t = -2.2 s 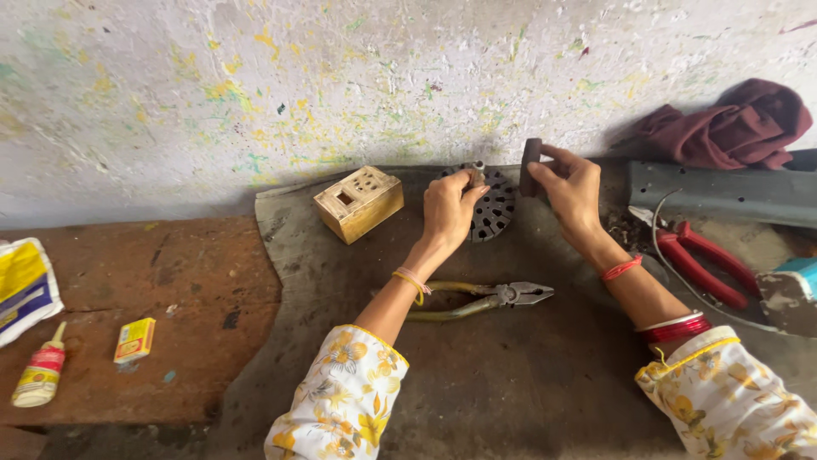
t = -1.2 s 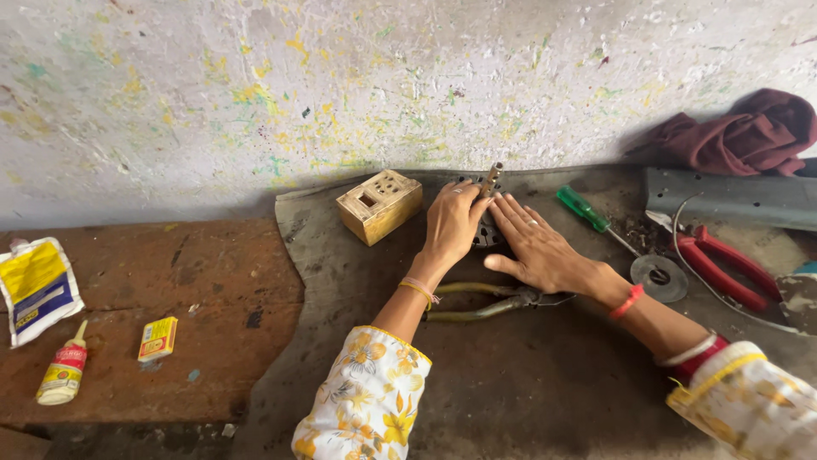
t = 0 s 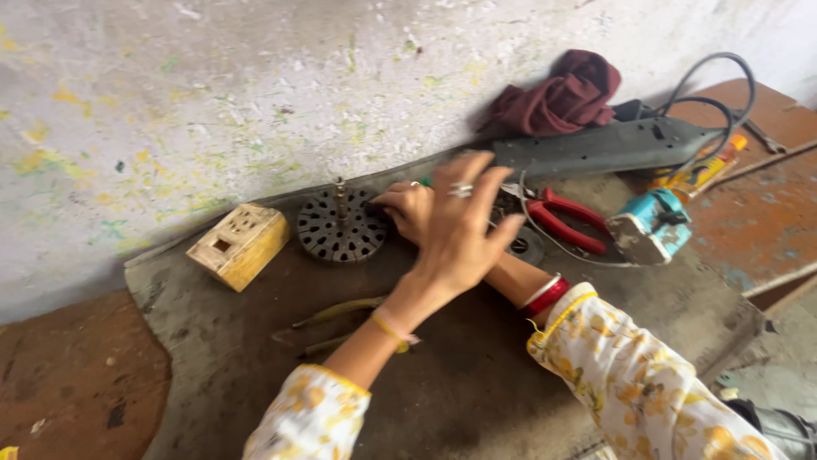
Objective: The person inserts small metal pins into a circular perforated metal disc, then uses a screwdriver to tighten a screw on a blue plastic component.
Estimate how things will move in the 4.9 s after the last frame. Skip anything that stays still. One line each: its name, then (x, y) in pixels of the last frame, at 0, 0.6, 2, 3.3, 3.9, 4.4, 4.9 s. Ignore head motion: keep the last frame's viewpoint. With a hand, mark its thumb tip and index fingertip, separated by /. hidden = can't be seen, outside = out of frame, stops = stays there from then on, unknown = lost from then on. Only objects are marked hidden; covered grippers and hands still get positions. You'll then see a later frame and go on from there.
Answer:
perforated metal disc with shaft: (342, 225) (342, 225) (342, 225) (426, 215) (253, 200) (222, 266) (222, 258)
blue plastic component with wire: (652, 226) (700, 226) (491, 173) (464, 180) stops
dark curved strip: (375, 206) (425, 203) (535, 149) (487, 173) (481, 185) (485, 182) (493, 204)
left hand: (518, 219)/(501, 170) (697, 257)/(684, 185) (491, 182)/(449, 169) (431, 190)/(429, 188) (237, 167)/(219, 159) (237, 207)/(205, 198) (427, 167)/(395, 142)
right hand: (394, 213)/(387, 205) (431, 208)/(422, 201) (532, 165)/(540, 149) (490, 190)/(487, 186) (489, 202)/(489, 196) (509, 193)/(500, 186) (513, 176)/(505, 164)

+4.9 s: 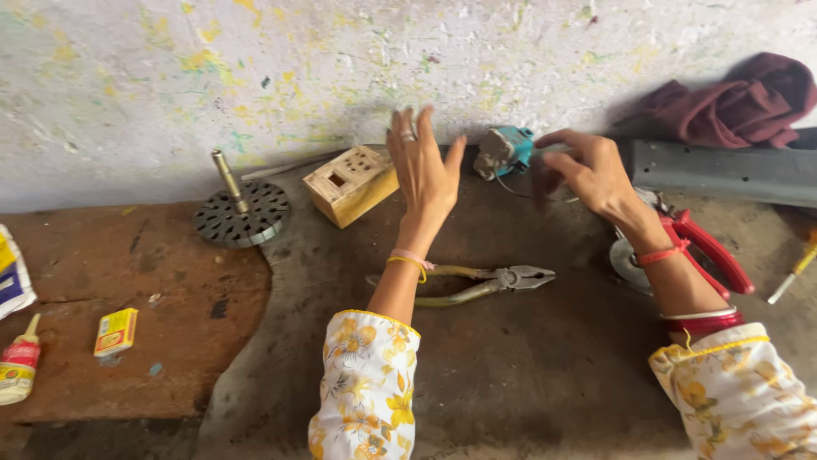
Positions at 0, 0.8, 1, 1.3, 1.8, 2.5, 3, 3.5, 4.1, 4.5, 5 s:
blue plastic component with wire: (504, 151) (504, 151) (502, 153) (500, 151) (456, 161) (459, 164) (458, 157) (458, 161) stops
yellow-handled screwdriver: (802, 264) (802, 264) (802, 264) (780, 266) outside (600, 204) (512, 212) (503, 244) (497, 254) stops
dark curved strip: (540, 181) (457, 225) stops
left hand: (461, 136)/(428, 106) (462, 171)/(458, 158) (498, 156)/(472, 131) (504, 166)/(481, 134) (457, 184)/(437, 145) (458, 188)/(450, 144) (466, 177)/(446, 140) (461, 181)/(448, 145) stops
right hand: (554, 154)/(546, 140) (739, 213)/(770, 204) (756, 238)/(776, 218) (767, 229)/(784, 216) (777, 246)/outside (605, 172)/(608, 147) (483, 181)/(493, 179) (476, 213)/(483, 210) stops

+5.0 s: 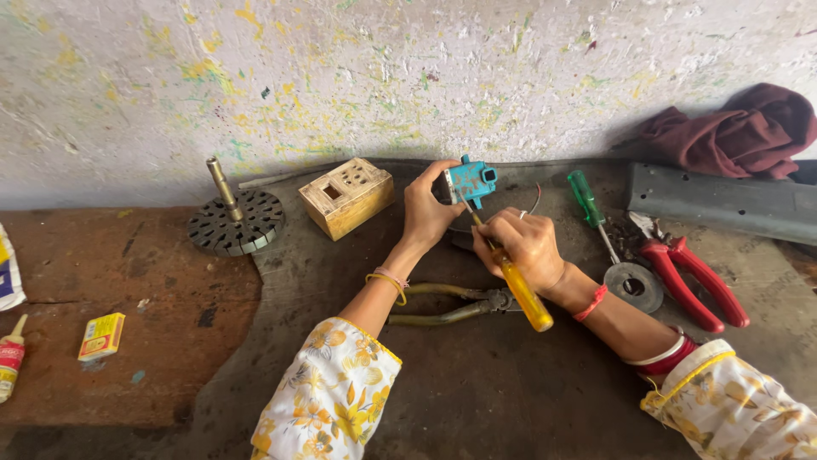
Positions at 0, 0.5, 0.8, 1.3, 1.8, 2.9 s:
yellow-handled screwdriver: (511, 272) (533, 250) (533, 254) (515, 271) (518, 265) (513, 270)
right hand: (481, 229)/(492, 231) (495, 210)/(507, 216) (495, 210)/(506, 219) (483, 227)/(500, 238) (487, 221)/(501, 230) (483, 228)/(497, 237)

